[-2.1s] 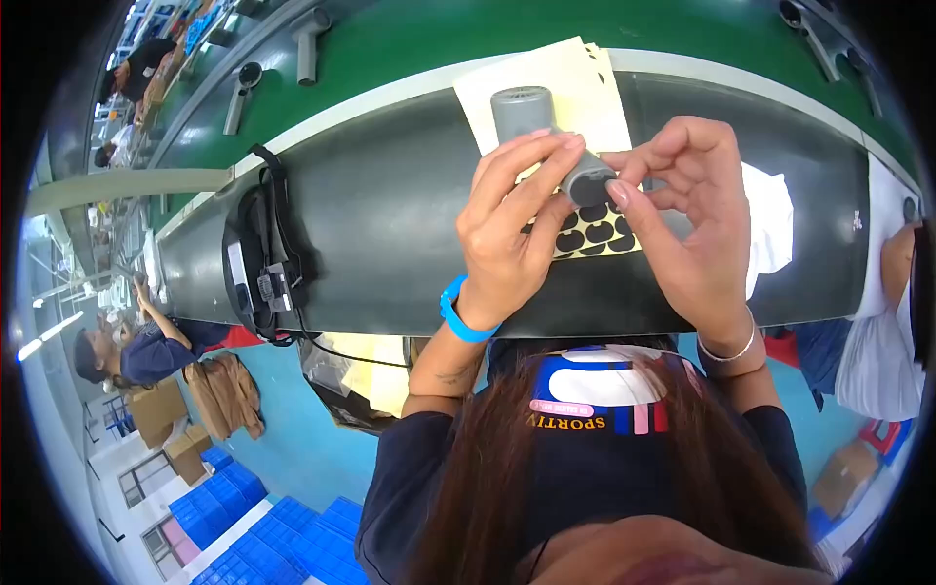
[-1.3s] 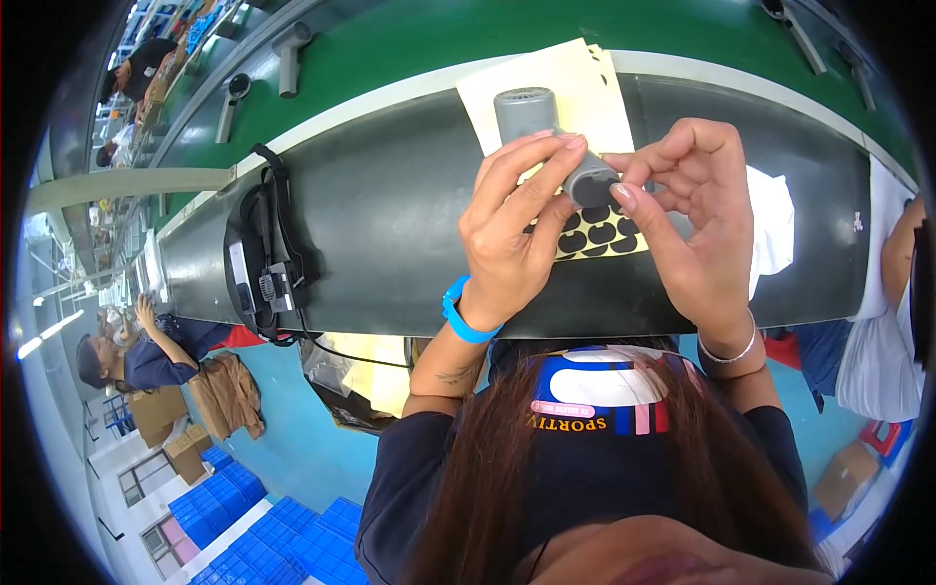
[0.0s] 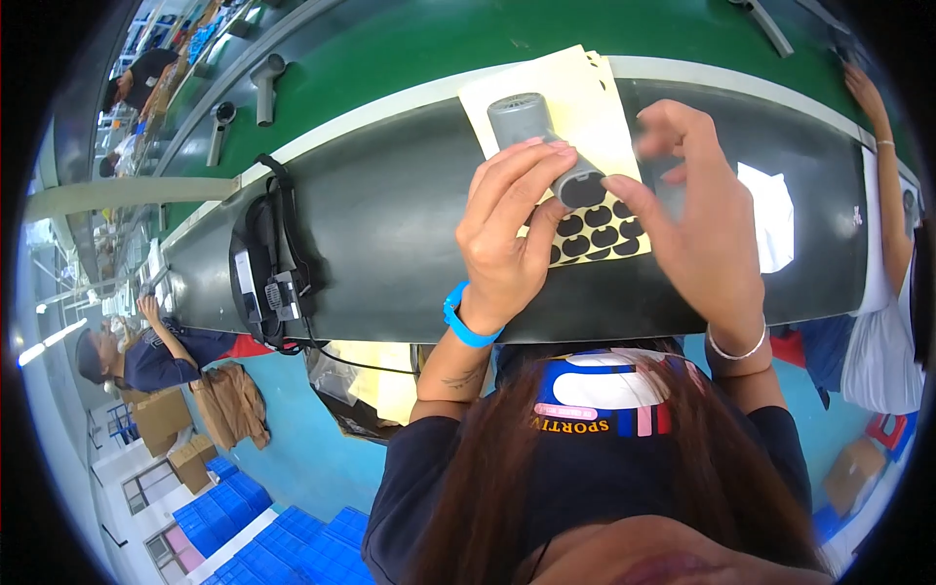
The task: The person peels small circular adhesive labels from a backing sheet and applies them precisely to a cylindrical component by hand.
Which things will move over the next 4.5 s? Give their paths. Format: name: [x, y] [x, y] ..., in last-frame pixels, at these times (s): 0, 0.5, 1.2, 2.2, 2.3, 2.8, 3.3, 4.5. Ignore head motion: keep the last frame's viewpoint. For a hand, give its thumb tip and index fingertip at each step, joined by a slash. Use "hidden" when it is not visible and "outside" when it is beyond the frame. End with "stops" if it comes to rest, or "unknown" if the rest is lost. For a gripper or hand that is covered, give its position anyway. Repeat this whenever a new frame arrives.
gray handheld fan: [541, 143] outside [401, 10] stops
gray handheld fan: [765, 23] [765, 23] [765, 23] [765, 23] [765, 23] [596, 96] [541, 163] [564, 156]
black round adhesive label: [582, 190] [506, 8] hidden hidden hidden hidden hidden hidden
black round adhesive label: hidden hidden hidden hidden outside [651, 29] [672, 174] [616, 204]
left hand: [552, 201]/[569, 158] [489, 36]/[545, 7] [518, 98]/[537, 82] [576, 168]/[565, 125] [574, 169]/[564, 126] [590, 161]/[572, 101] [569, 199]/[561, 158] [596, 221]/[595, 172]
right hand: [629, 179]/[647, 125] [640, 175]/[646, 157] [628, 172]/[628, 158] [702, 33]/[728, 6] [694, 30]/[720, 4] [648, 116]/[687, 38] [687, 193]/[694, 169] [647, 206]/[677, 140]

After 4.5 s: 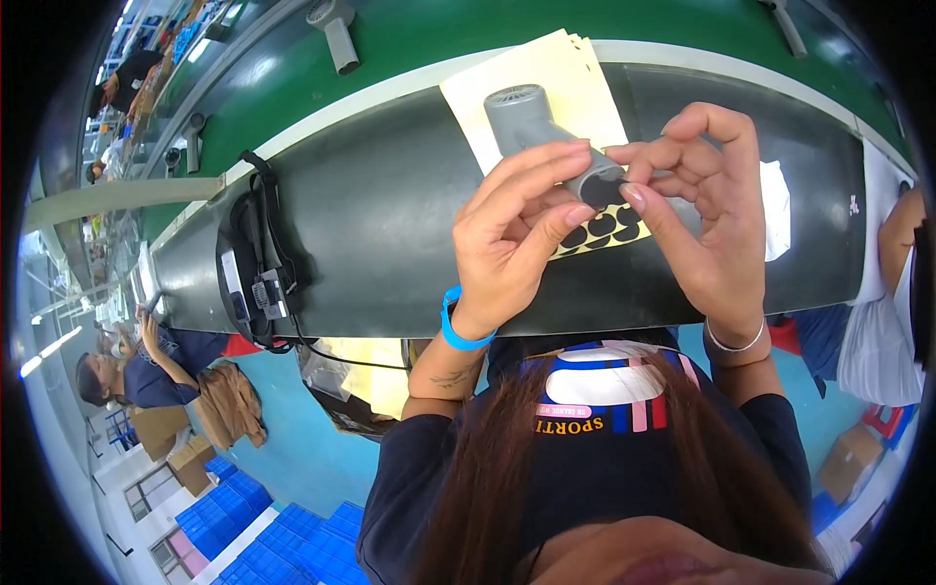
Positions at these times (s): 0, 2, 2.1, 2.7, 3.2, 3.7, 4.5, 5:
gray handheld fan: [541, 139] [460, 10] outside outside stops
gray handheld fan: [784, 25] [784, 25] [784, 25] [784, 25] [784, 25] outside [432, 186] [413, 200]
black round adhesive label: [603, 190] [508, 44] outside hidden hidden hidden hidden hidden
black round adhesive label: hidden hidden hidden [544, 175] [558, 162] outside [558, 77] [607, 162]
stack of yellow label backing sheets: [553, 135] [553, 135] [553, 135] [555, 140] [553, 138] [570, 146] [551, 142] [551, 142]
left hand: [582, 208]/[580, 158] [479, 136]/[464, 116] [532, 170]/[503, 114] [577, 208]/[528, 108] [574, 212]/[525, 116] [578, 216]/[549, 129] [559, 154]/[548, 107] [551, 170]/[560, 122]
right hand: [636, 192]/[666, 122] [544, 49]/[489, 26] outside [559, 177]/[552, 164] [582, 145]/[586, 139] outside [592, 176]/[612, 83] [634, 165]/[660, 112]

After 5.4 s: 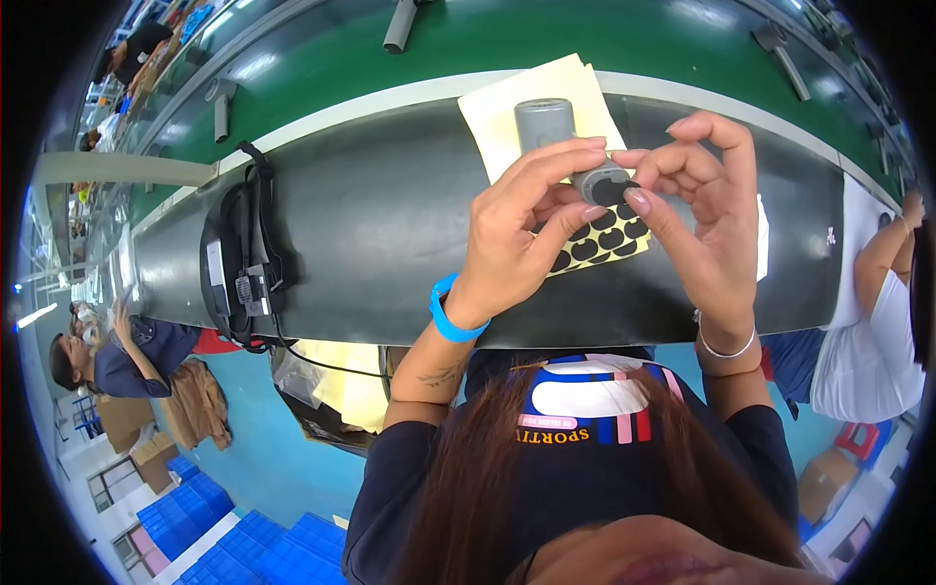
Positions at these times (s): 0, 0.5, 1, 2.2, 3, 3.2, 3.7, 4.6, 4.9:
gray handheld fan: [563, 145] [606, 140] [624, 136] [634, 140] [504, 145] [519, 122] outside outside outside
gray handheld fan: [781, 58] [781, 58] [781, 58] [781, 58] [781, 58] [781, 58] [781, 58] [720, 24] [647, 179]
black round adhesive label: [610, 190] [612, 196] [614, 197] [623, 205] [551, 178] hidden hidden hidden hidden
left hand: [587, 206]/[600, 153] [598, 216]/[603, 158] [601, 217]/[608, 163] [606, 209]/[613, 181] [551, 186]/[539, 152] [551, 194]/[520, 181] [537, 175]/[533, 141] [557, 172]/[564, 158] [625, 216]/[604, 125]
right hand: [634, 194]/[673, 130] [635, 199]/[673, 135] [638, 204]/[674, 137] [651, 198]/[686, 142] [560, 184]/[527, 144] [547, 197]/[524, 175] [596, 68]/[572, 33] [716, 40]/[745, 19] [646, 188]/[688, 107]

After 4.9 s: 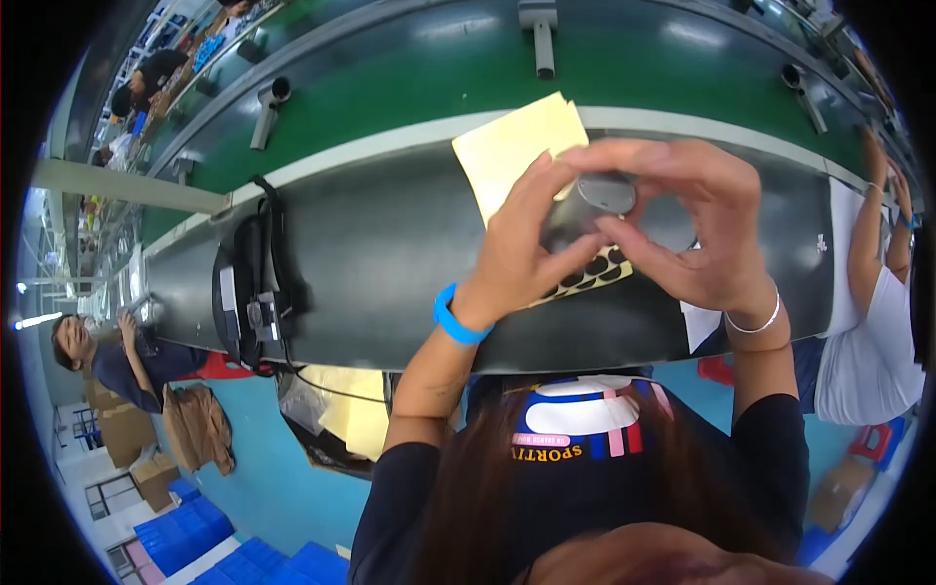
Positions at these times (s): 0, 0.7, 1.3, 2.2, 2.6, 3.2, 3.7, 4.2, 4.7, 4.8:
gray handheld fan: [588, 209] [502, 256] [505, 255] [524, 231] [526, 249] [533, 248] [534, 246] [536, 248] [525, 243] [504, 245]
black round adhesive label: hidden hidden [564, 238] [574, 278] [563, 289] [564, 288] [565, 287] [567, 291] [563, 284] [540, 288]
left hand: [601, 245]/[578, 163] [520, 215]/[522, 205] [520, 213]/[526, 202] [554, 268]/[545, 222] [569, 303]/[559, 237] [571, 313]/[567, 243] [567, 308]/[563, 246] [569, 305]/[564, 250] [562, 300]/[560, 247] [547, 304]/[547, 252]
right hand: [611, 217]/[628, 143] [570, 245]/[568, 217] [581, 230]/[584, 224] [596, 277]/[627, 227] [593, 286]/[618, 240] unknown

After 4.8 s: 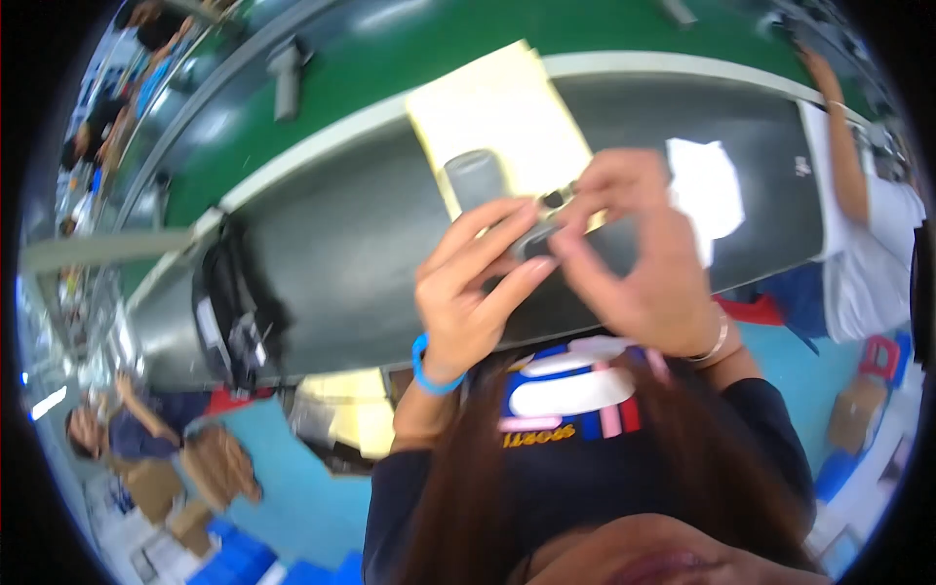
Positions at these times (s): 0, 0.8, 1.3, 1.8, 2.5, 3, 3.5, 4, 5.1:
gray handheld fan: [497, 205] [412, 175] [462, 164] [466, 165] [494, 155] [509, 154] [532, 148] [507, 152] [496, 124]
black round adhesive label: [543, 246] [354, 166] [432, 157] hidden hidden hidden [491, 156] [470, 177] hidden
left hand: [551, 263]/[542, 207] [350, 177]/[368, 135] [449, 172]/[442, 120] [444, 174]/[429, 129] [463, 165]/[470, 126] [477, 173]/[469, 124] [532, 166]/[516, 147] [505, 170]/[507, 177] [599, 237]/[622, 197]
right hand: [584, 240]/[593, 186] [486, 196]/[494, 189] [505, 191]/[511, 188] [514, 187]/[518, 185] [539, 187]/[543, 183] [544, 184]/[548, 181] [556, 189]/[561, 182] [548, 189]/[548, 180] [555, 188]/[516, 150]

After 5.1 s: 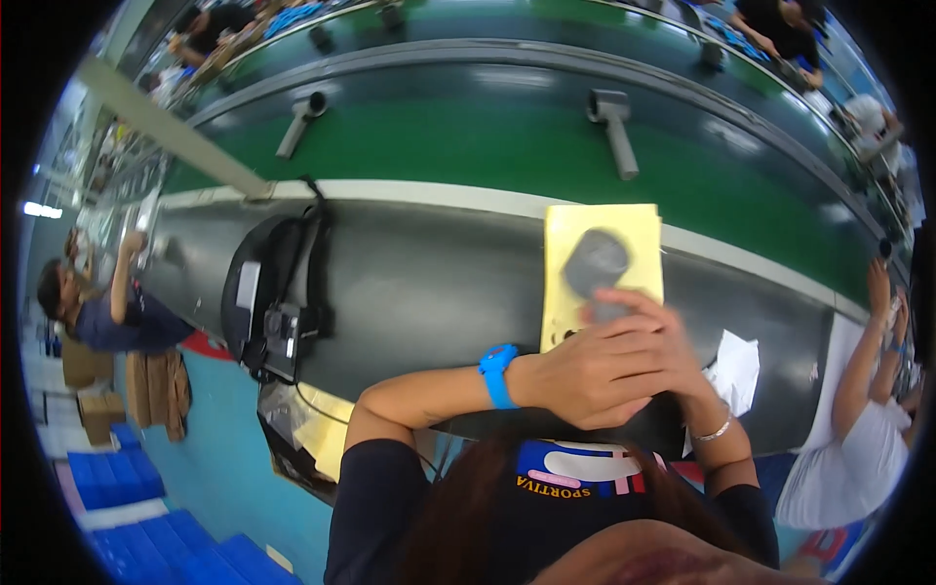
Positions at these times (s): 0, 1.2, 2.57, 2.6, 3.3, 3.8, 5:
gray handheld fan: [600, 275] [610, 152] stops
gray handheld fan: [614, 129] [559, 252] [572, 317] [572, 316] [589, 304] [583, 308] [582, 308]
black round adhesive label: hidden hidden [641, 347] [643, 348] [681, 378] [638, 389] [635, 393]
left hand: [635, 399]/[667, 376] [604, 296]/[628, 220] [651, 314]/[645, 308] [652, 313]/[646, 309] [617, 360]/[642, 328] [607, 391]/[635, 355] [612, 404]/[633, 362]
right hand: [618, 346]/[601, 298] [622, 279]/[620, 235] [653, 352]/[658, 347] [656, 354]/[662, 349] [696, 379]/[742, 349] [660, 390]/[701, 349] [652, 393]/[693, 356]

